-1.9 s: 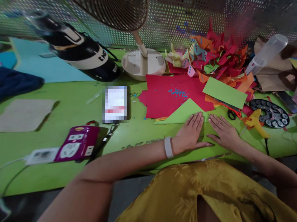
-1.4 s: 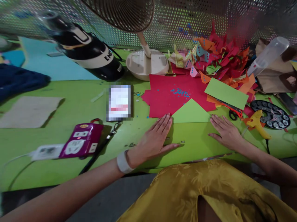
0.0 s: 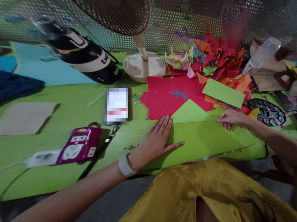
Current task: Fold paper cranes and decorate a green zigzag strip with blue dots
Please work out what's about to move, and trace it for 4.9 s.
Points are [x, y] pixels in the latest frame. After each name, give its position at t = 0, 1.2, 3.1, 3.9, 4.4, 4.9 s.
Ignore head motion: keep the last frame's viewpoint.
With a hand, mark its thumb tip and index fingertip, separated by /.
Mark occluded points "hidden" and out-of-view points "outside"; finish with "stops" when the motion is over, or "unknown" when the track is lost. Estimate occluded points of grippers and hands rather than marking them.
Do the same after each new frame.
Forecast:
light green folded triangular paper: [190, 114] [190, 114] [188, 105] [194, 104] stops
left hand: [180, 146]/[173, 119] [189, 124]/[173, 130] [193, 112]/[189, 119] [194, 106]/[188, 113] [193, 104]/[186, 112] [190, 101]/[184, 107]
right hand: [213, 121]/[224, 125] [196, 122]/[207, 128] [198, 120]/[202, 122] [197, 121]/[201, 123] [198, 121]/[201, 123] [208, 114]/[205, 109]

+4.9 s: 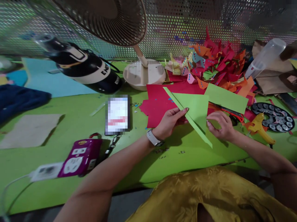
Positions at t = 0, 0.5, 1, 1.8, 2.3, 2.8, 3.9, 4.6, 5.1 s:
light green folded triangular paper: [194, 112] [196, 120] [197, 124] [196, 118] [198, 120] [200, 119] [205, 128] [196, 110] [196, 113]
left hand: [189, 110]/[184, 115] [193, 117]/[190, 120] [194, 121]/[191, 124] [194, 118]/[190, 122] [196, 119]/[192, 124] [200, 130]/[199, 129] [204, 132]/[197, 137] [194, 118]/[191, 114] [194, 116]/[191, 124]
right hand: [209, 122]/[205, 117] [213, 115]/[202, 113] [214, 115]/[205, 121] [208, 132]/[194, 130] [204, 133]/[193, 132] [203, 130]/[198, 129] [203, 121]/[204, 122] [205, 118]/[205, 109] [205, 119]/[206, 110]

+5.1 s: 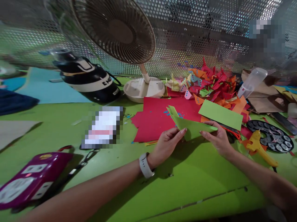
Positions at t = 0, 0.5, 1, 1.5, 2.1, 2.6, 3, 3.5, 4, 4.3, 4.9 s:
light green folded triangular paper: [191, 128] [192, 125] [194, 123] [194, 123] [190, 120] [189, 120] [190, 120] [189, 120] [188, 121] [188, 122] [188, 124]
left hand: [189, 130]/[185, 139] [187, 131]/[187, 135] [189, 133]/[185, 131] [190, 135]/[189, 135] [188, 132]/[187, 133] [185, 130]/[185, 132] [187, 131]/[185, 135] [186, 131]/[183, 134] [181, 129]/[179, 129] [185, 129]/[182, 133] [184, 131]/[181, 133]
right hand: [200, 134]/[202, 125] [200, 133]/[199, 134] [201, 134]/[200, 136] [202, 135]/[199, 135] [205, 131]/[203, 119] [205, 131]/[204, 131] [205, 131]/[204, 130] [206, 131]/[205, 129] [204, 133]/[203, 134] [206, 132]/[206, 131] [207, 131]/[208, 132]

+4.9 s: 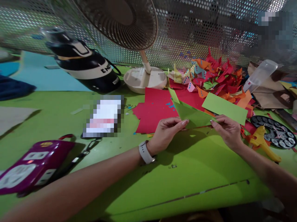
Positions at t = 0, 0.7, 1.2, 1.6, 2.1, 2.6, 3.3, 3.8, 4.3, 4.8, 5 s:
light green folded triangular paper: [192, 116] [194, 117] [197, 121] [198, 121] [198, 120] [198, 120] [198, 122] [196, 122] [194, 120] stops
left hand: [187, 123]/[184, 125] [190, 126]/[186, 128] [195, 131]/[189, 138] [196, 132]/[190, 138] [195, 131]/[192, 134] [196, 132]/[193, 135] [190, 126]/[184, 120] [190, 124]/[186, 126] [188, 122]/[185, 123] [187, 121]/[183, 123] [187, 121]/[182, 123]
right hand: [211, 124]/[212, 126] [213, 123]/[216, 116] [202, 136]/[201, 133] [203, 133]/[202, 138] [203, 132]/[202, 138] [204, 132]/[202, 136] [202, 133]/[201, 135] [202, 133]/[202, 134] [209, 122]/[207, 128] [211, 119]/[209, 124] [211, 119]/[209, 125]

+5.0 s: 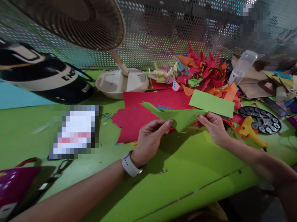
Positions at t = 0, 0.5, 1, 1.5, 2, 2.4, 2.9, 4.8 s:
left hand: [172, 122]/[168, 124] [174, 122]/[169, 125] [174, 122]/[170, 126] [172, 122]/[170, 127] [172, 122]/[169, 126] [172, 122]/[168, 127] [173, 123]/[168, 128] [176, 125]/[171, 130]
right hand: [197, 116]/[197, 122] [197, 117]/[198, 123] [198, 116]/[198, 122] [199, 116]/[199, 123] [199, 116]/[198, 122] [199, 116]/[200, 121] [200, 114]/[201, 120] [194, 122]/[195, 133]

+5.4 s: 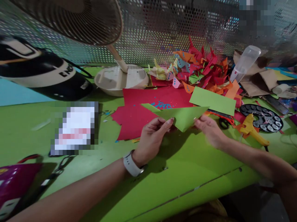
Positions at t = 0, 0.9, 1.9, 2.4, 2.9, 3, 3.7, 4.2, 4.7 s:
light green folded triangular paper: [181, 117] [181, 116] [186, 119] [189, 123] [191, 124] [190, 124] [196, 118] [192, 116] [192, 116]
left hand: [175, 120]/[170, 126] [175, 120]/[171, 126] [176, 124]/[171, 128] [179, 131]/[176, 111] [176, 125]/[180, 125] [180, 127]/[179, 123] [185, 126]/[178, 134] [181, 123]/[175, 127] [181, 124]/[175, 126]

